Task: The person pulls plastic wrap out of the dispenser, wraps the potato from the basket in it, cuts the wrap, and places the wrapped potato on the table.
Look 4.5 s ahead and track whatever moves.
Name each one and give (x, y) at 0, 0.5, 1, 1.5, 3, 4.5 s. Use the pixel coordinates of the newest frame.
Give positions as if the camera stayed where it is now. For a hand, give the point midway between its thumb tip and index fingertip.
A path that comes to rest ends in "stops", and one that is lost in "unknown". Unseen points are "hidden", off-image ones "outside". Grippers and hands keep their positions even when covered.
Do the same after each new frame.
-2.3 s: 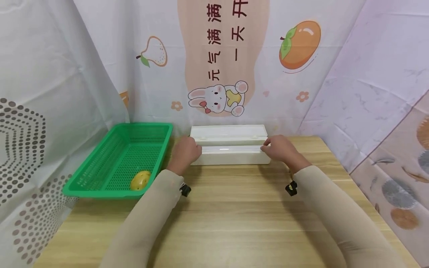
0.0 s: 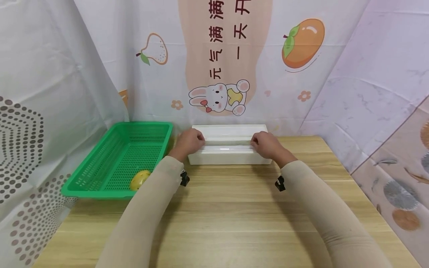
clear plastic wrap sheet: (229, 147) (227, 148) (229, 145) (232, 144) (231, 139) (233, 133)
left hand: (202, 143) (198, 144) (195, 143) (195, 141) (190, 130) (184, 117)
right hand: (251, 145) (253, 146) (261, 141) (266, 142) (272, 128) (281, 115)

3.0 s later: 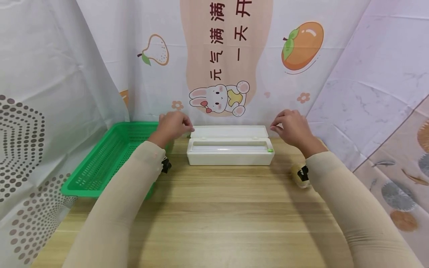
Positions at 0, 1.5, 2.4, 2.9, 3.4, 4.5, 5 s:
clear plastic wrap sheet: (231, 139) (233, 133) (234, 130) (234, 128) (235, 126) (238, 127) (239, 132)
left hand: (190, 130) (184, 117) (182, 108) (181, 104) (181, 99) (178, 99) (176, 109)
right hand: (272, 129) (281, 116) (289, 108) (291, 104) (295, 99) (308, 99) (314, 112)

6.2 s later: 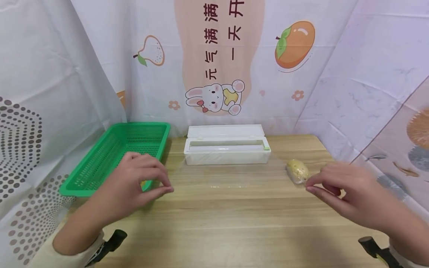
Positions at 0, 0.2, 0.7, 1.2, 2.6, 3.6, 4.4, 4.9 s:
clear plastic wrap sheet: (233, 169) (232, 178) (232, 187) (230, 190) stops
left hand: (168, 194) (169, 211) (174, 232) (180, 231) (185, 227) (184, 229) (173, 199) (153, 161)
right hand: (310, 192) (307, 208) (293, 229) (283, 228) (275, 214) (264, 196) stops

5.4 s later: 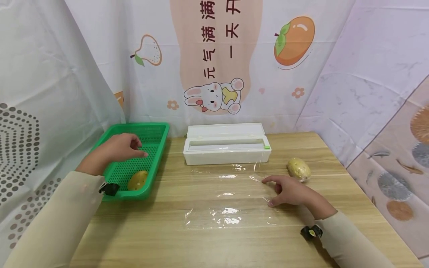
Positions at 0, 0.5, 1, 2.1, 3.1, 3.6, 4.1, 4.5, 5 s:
yellow potato: (137, 181) (137, 181) (137, 182) (137, 174) (147, 139) (159, 143) (186, 151) (206, 165) (225, 184)
left hand: (140, 153) (139, 159) (140, 177) (140, 170) (147, 135) (155, 138) (187, 150) (208, 165) (229, 186)

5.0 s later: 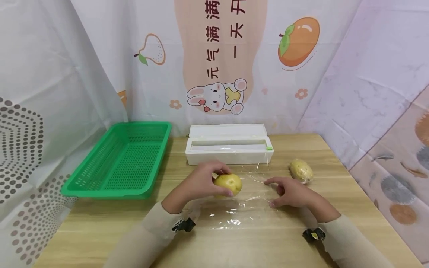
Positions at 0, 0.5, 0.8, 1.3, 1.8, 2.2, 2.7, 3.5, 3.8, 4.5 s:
yellow potato: (228, 185) (237, 199) (237, 204) (237, 205) (236, 206) (236, 203) (236, 196) stops
left hand: (231, 187) (241, 202) (242, 207) (242, 209) (241, 209) (241, 206) (241, 197) (217, 196) (199, 217) (191, 228)
right hand: (268, 196) (268, 196) (268, 196) (268, 196) (267, 196) (267, 196) (267, 196) (268, 195) (269, 197) (275, 225)

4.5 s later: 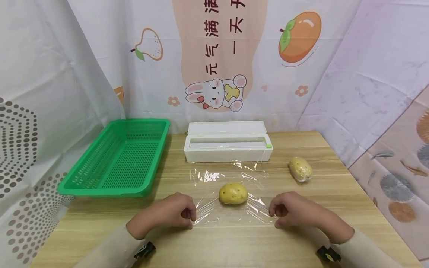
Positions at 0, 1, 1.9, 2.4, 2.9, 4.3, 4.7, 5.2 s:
yellow potato: (233, 194) (233, 194) (231, 193) (230, 188) (230, 184) (231, 182) (231, 192) (234, 200)
clear plastic wrap sheet: (231, 191) (231, 183) (230, 178) (229, 176) (229, 174) (230, 173) (230, 177) (231, 180)
left hand: (189, 227) (189, 209) (190, 190) (191, 184) (194, 183) (193, 186) stops
right hand: (274, 224) (275, 201) (271, 189) (268, 184) (263, 183) (267, 187) stops

